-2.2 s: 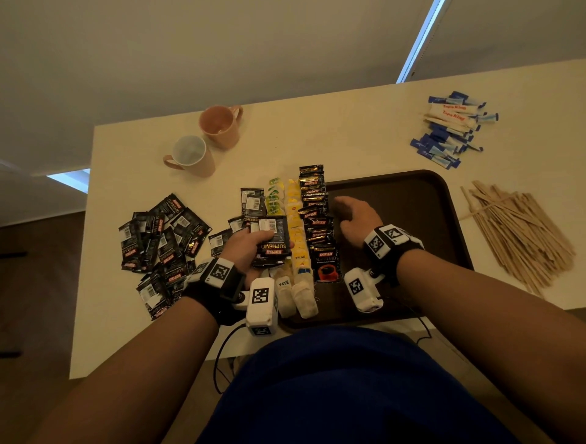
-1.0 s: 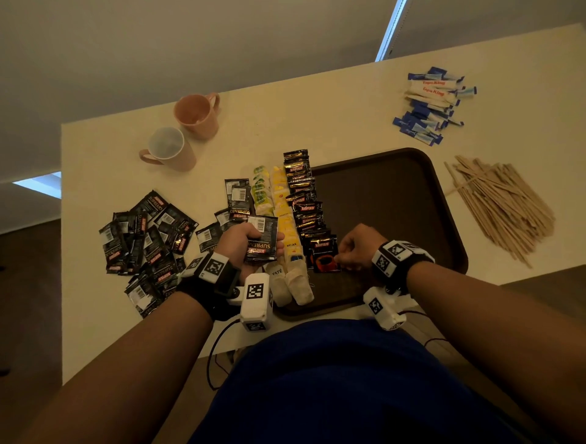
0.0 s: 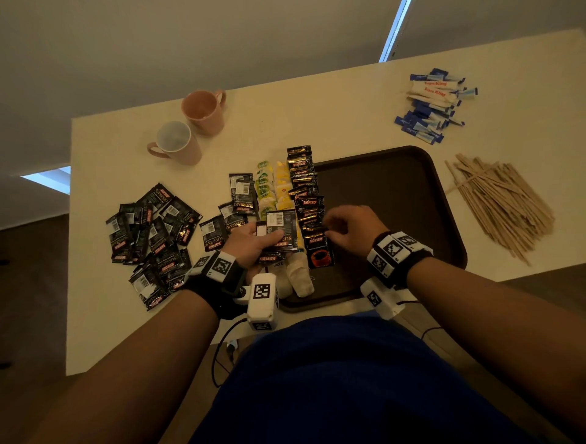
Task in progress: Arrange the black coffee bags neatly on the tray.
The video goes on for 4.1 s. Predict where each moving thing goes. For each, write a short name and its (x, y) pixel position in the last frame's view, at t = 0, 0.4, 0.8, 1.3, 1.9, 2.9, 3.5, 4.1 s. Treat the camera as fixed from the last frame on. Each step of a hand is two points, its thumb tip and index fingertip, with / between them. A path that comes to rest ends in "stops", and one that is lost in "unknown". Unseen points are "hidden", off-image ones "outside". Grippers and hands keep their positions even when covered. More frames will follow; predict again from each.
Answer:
black coffee bag: (281, 229) (290, 232) (325, 251) (325, 258) (320, 259) (320, 260) hidden hidden
black coffee bag: (267, 245) (278, 250) (274, 244) (272, 241) (274, 240) (295, 215) (330, 272) (323, 269)
left hand: (282, 234)/(279, 228) (290, 233)/(292, 233) (270, 236)/(277, 233) (272, 234)/(277, 231) (272, 233)/(277, 229) (275, 215)/(284, 222) (269, 221)/(275, 223) (266, 221)/(271, 223)
right hand: (326, 234)/(321, 223) (307, 235)/(297, 227) (338, 248)/(334, 246) (332, 258)/(339, 259) (328, 259)/(334, 262) (305, 215)/(303, 212) (335, 267)/(344, 266) (329, 264)/(338, 266)

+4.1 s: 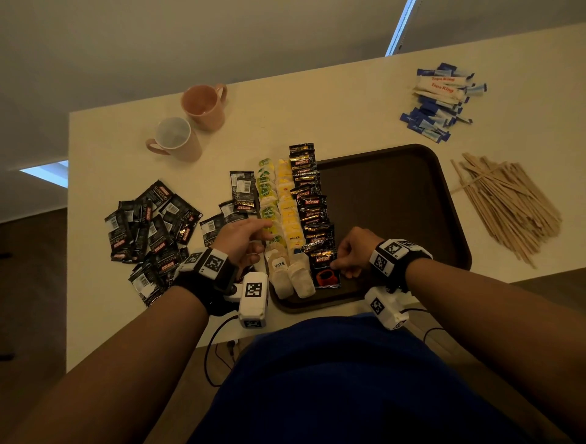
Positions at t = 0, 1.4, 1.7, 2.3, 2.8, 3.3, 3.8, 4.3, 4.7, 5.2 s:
stack of black coffee bags: (217, 226) (222, 243) (227, 238) (229, 234) (223, 236) (218, 239) (206, 227) (185, 228) (180, 226) (177, 224)
small bunch of black coffee bags: (243, 189) (243, 189) (243, 189) (243, 189) (243, 189) (243, 189) (243, 189) (243, 189) (234, 183) (230, 184)
left hand: (267, 221)/(273, 223) (241, 280)/(215, 219) (243, 287)/(221, 219) (239, 262)/(220, 220) (235, 260)/(205, 215) (228, 259)/(205, 217) (190, 213)/(208, 222) (186, 217)/(199, 219) (190, 218)/(194, 209) (186, 215)/(189, 206)
right hand: (331, 265)/(340, 267) (230, 230)/(239, 233) (231, 228)/(237, 234) (229, 227)/(242, 221) (220, 228)/(226, 207) (212, 230)/(235, 234) (204, 222)/(217, 226) (195, 200)/(206, 202) (245, 177)/(242, 155) (231, 174)/(232, 151)

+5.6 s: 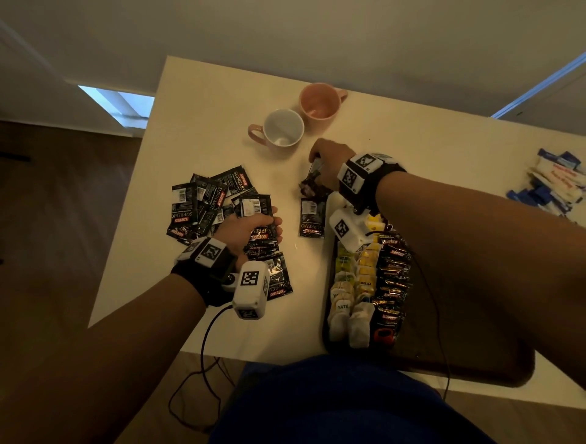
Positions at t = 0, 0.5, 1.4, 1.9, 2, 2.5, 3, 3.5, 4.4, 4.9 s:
stack of black coffee bags: (259, 225) (255, 228) (273, 239) (359, 268) (374, 275) (458, 314) (450, 315) (395, 276) (401, 251) (395, 254)
small bunch of black coffee bags: (312, 190) (305, 228) (371, 304) outside outside hidden hidden hidden hidden hidden
black coffee bag: hidden hidden hidden hidden hidden hidden (466, 318) (430, 269) (428, 213) (427, 214)
left hand: (273, 220)/(278, 212) (268, 223)/(274, 215) (295, 214)/(296, 222) (403, 268)/(385, 261) (419, 277)/(399, 273) (460, 288)/(481, 301) (465, 302)/(460, 295) (417, 267)/(413, 271) (418, 239)/(411, 248) (416, 243)/(400, 252)
right hand: (319, 178)/(313, 159) (311, 218)/(306, 200) (312, 241)/(310, 217) (363, 258)/(359, 202) (376, 268)/(370, 216) (487, 320)/(447, 265) (471, 328)/(457, 287) (452, 282)/(434, 270) (420, 215)/(432, 228) (430, 218)/(437, 221)

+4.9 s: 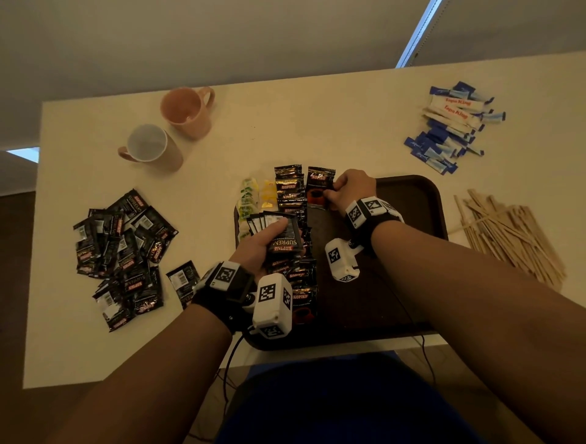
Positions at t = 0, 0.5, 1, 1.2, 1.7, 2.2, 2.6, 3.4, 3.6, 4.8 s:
stack of black coffee bags: (280, 235) (291, 235) (291, 249) (287, 252) (275, 238) (280, 228) (275, 230) (288, 231) (288, 236) (263, 228)
black coffee bag: hidden (299, 236) (299, 250) (302, 241) (336, 207) (323, 196) (317, 190) (317, 184) (317, 181) hidden
black coffee bag: hidden hidden hidden hidden hidden hidden (279, 228) (293, 226) (293, 225) (317, 195)
left hand: (287, 220)/(294, 231) (304, 222)/(306, 233) (312, 232)/(301, 237) (296, 214)/(298, 234) (283, 224)/(292, 233) (288, 213)/(292, 222) (283, 213)/(287, 224) (298, 202)/(296, 219) (295, 202)/(300, 226) (273, 212)/(283, 222)
right hand: (326, 188)/(335, 189) (336, 205)/(334, 201) (321, 252)/(306, 239) (323, 244)/(312, 232) (348, 210)/(348, 210) (335, 198)/(338, 200) (324, 190)/(327, 198) (308, 223)/(291, 212) (309, 222)/(297, 215) (323, 201)/(331, 203)

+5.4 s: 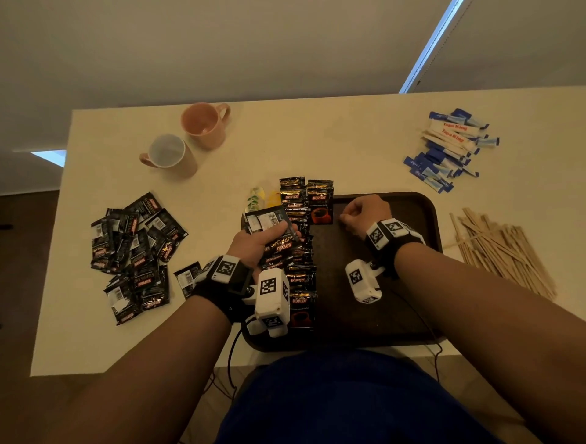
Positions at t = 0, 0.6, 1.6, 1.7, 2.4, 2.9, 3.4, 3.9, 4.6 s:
stack of black coffee bags: (274, 233) (287, 247) (276, 245) (275, 245) (277, 250) (276, 256) (269, 257) (270, 254) (269, 250)
black coffee bag: (276, 228) (288, 233) (319, 210) (321, 211) (320, 214) hidden hidden hidden hidden
black coffee bag: hidden hidden hidden hidden (280, 248) (288, 246) (330, 216) (326, 220) (323, 217)
left hand: (286, 226)/(286, 228) (300, 227)/(293, 236) (283, 237)/(280, 236) (282, 237)/(280, 236) (292, 239)/(282, 238) (284, 233)/(281, 247) (273, 225)/(282, 246) (272, 246)/(288, 243) (273, 243)/(283, 240)
right hand: (341, 215)/(341, 215) (308, 236)/(300, 229) (333, 209)/(333, 210) (335, 209)/(333, 211) (333, 217)/(330, 208) (302, 244)/(295, 237) (343, 218)/(344, 211) (335, 221)/(338, 221) (329, 219)/(334, 222)

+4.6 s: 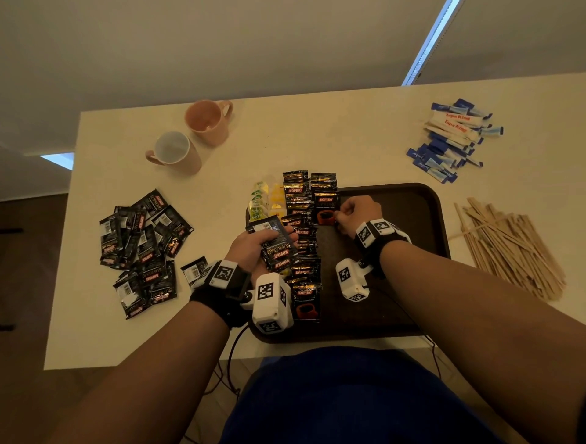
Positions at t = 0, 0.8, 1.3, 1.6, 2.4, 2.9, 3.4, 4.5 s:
black coffee bag: (272, 238) (288, 237) (322, 217) (336, 227) (327, 222) stops
black coffee bag: hidden hidden hidden hidden (278, 237) (280, 239) (285, 236) (338, 224)
left hand: (277, 235)/(287, 233) (293, 237)/(286, 237) (270, 247)/(285, 240) (280, 245)/(286, 230) (280, 239)/(279, 230) (280, 239)/(277, 231) (283, 234)/(280, 231) (268, 244)/(286, 243)
right hand: (333, 211)/(338, 214) (309, 244)/(294, 230) (334, 216)/(329, 212) (346, 227)/(347, 221) (332, 221)/(337, 228) (333, 217)/(337, 222) (343, 220)/(342, 218) (345, 232)/(348, 230)

